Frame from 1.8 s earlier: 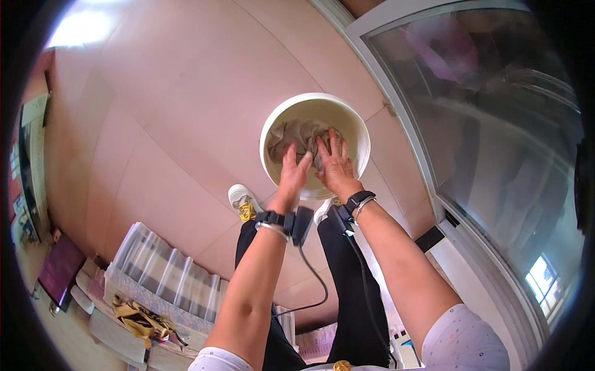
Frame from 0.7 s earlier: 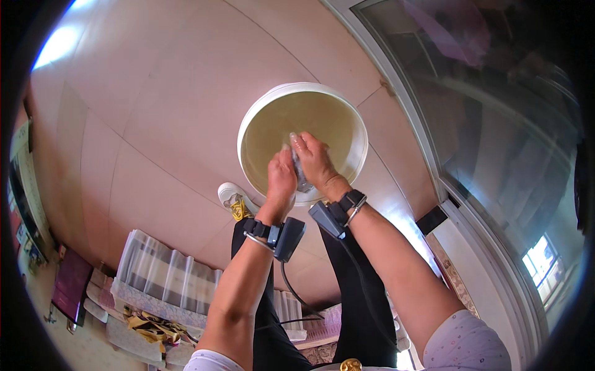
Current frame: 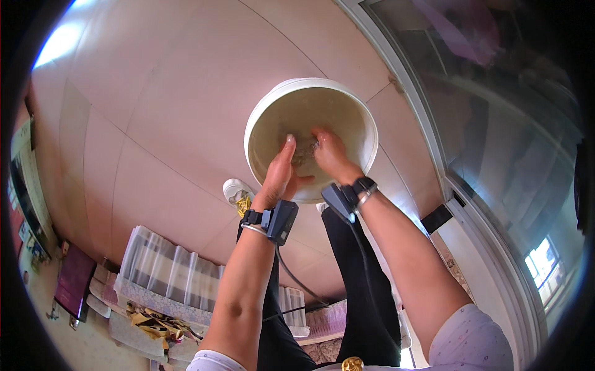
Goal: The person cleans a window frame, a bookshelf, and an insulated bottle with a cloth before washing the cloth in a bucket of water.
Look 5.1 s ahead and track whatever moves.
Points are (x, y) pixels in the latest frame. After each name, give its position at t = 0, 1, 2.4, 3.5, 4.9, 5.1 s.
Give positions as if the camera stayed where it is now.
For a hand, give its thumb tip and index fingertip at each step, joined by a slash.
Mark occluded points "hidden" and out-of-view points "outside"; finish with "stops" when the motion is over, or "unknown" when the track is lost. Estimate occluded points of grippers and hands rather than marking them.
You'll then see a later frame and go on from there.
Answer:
gray cloth: (302, 148) (305, 158) (288, 158) (314, 171) (321, 167) (313, 158)
left hand: (292, 134)/(300, 137) (294, 149)/(300, 153) (278, 139)/(293, 150) (292, 145)/(312, 149) (334, 161)/(324, 158) (318, 160)/(312, 162)
right hand: (316, 144)/(310, 136) (314, 127)/(320, 137) (289, 141)/(294, 143) (311, 181)/(315, 164) (315, 202)/(315, 195) (306, 188)/(307, 182)

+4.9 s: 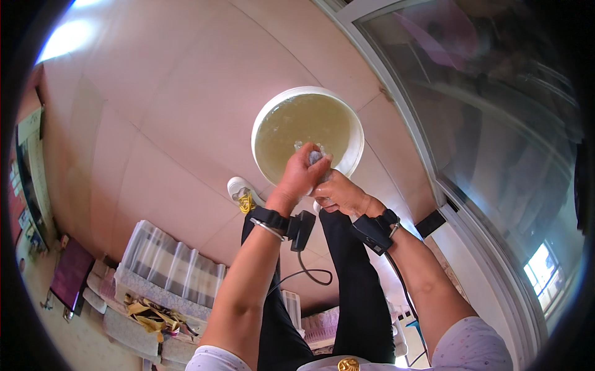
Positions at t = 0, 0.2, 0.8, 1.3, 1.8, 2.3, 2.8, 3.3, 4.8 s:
gray cloth: (317, 161) (311, 157) (311, 165) (311, 173) (331, 179) (363, 199) (421, 247) outside hidden
left hand: (328, 156)/(320, 154) (316, 159)/(311, 161) (324, 184)/(337, 164) (325, 181)/(324, 177) (340, 187)/(333, 178) (343, 194)/(342, 174) (398, 303)/(402, 292) outside unknown
right hand: (312, 191)/(311, 186) (304, 183)/(306, 178) (324, 210)/(322, 201) (323, 183)/(325, 170) (339, 181)/(333, 172) (361, 212)/(358, 189) (431, 190)/(412, 204) outside/(178, 362) unknown

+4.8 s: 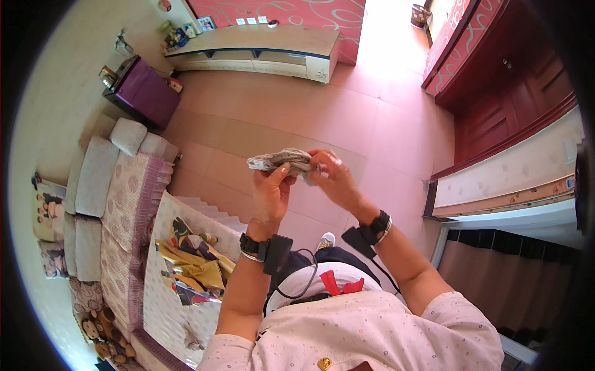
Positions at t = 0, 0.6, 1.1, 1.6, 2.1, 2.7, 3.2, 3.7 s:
gray cloth: (285, 162) (343, 94) (282, 60) (274, 46) (249, 16) (231, 14) (228, 10) (249, 25)
left hand: (286, 162)/(283, 151) (278, 93)/(282, 93) (266, 56)/(267, 56) (271, 42)/(269, 42) (231, 14)/(234, 12) (219, 8)/(223, 6) (225, 1)/(227, 2) (237, 25)/(235, 24)
right hand: (309, 172)/(312, 157) (352, 76)/(352, 75) (300, 51)/(300, 53) (277, 33)/(278, 35) (272, 45)/(274, 45) (243, 20)/(245, 19) (239, 15)/(241, 10) (267, 27)/(267, 27)

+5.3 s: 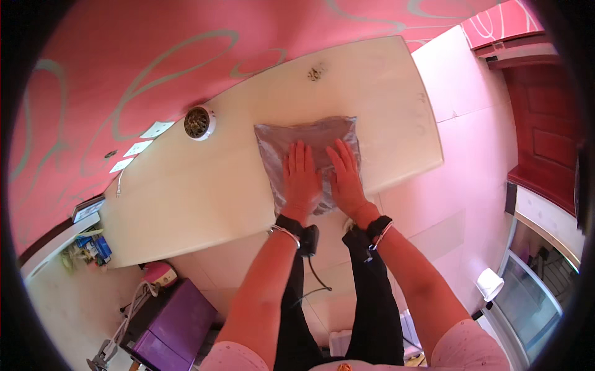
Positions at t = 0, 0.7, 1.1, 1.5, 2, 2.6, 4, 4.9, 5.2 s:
gray cloth: (310, 162) (274, 118) (291, 109) (378, 77) (386, 101) (297, 162) (334, 175) (330, 171) (330, 171)
left hand: (320, 167)/(311, 144) (261, 107)/(245, 92) (286, 101)/(266, 86) (381, 71)/(371, 51) (398, 98)/(394, 78) (303, 170)/(300, 144) (322, 105)/(317, 79) (304, 96)/(313, 75) (299, 98)/(310, 78)
right hand: (335, 164)/(331, 142) (263, 108)/(256, 92) (291, 102)/(283, 84) (387, 74)/(384, 55) (402, 104)/(403, 85) (305, 170)/(310, 148) (330, 174)/(342, 152) (335, 167)/(350, 150) unknown

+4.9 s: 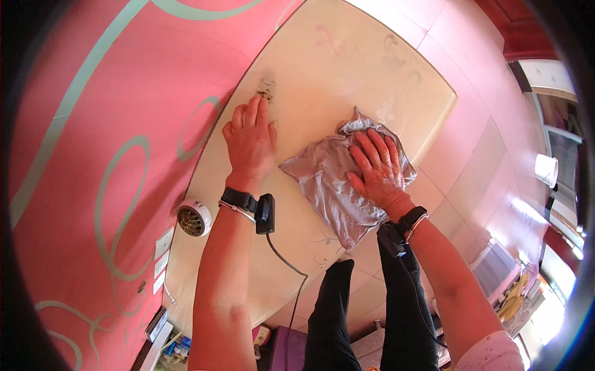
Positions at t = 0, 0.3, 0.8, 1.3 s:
left hand: (271, 124)/(263, 96) (267, 128)/(262, 102) (266, 132)/(261, 105) (264, 133)/(263, 106)

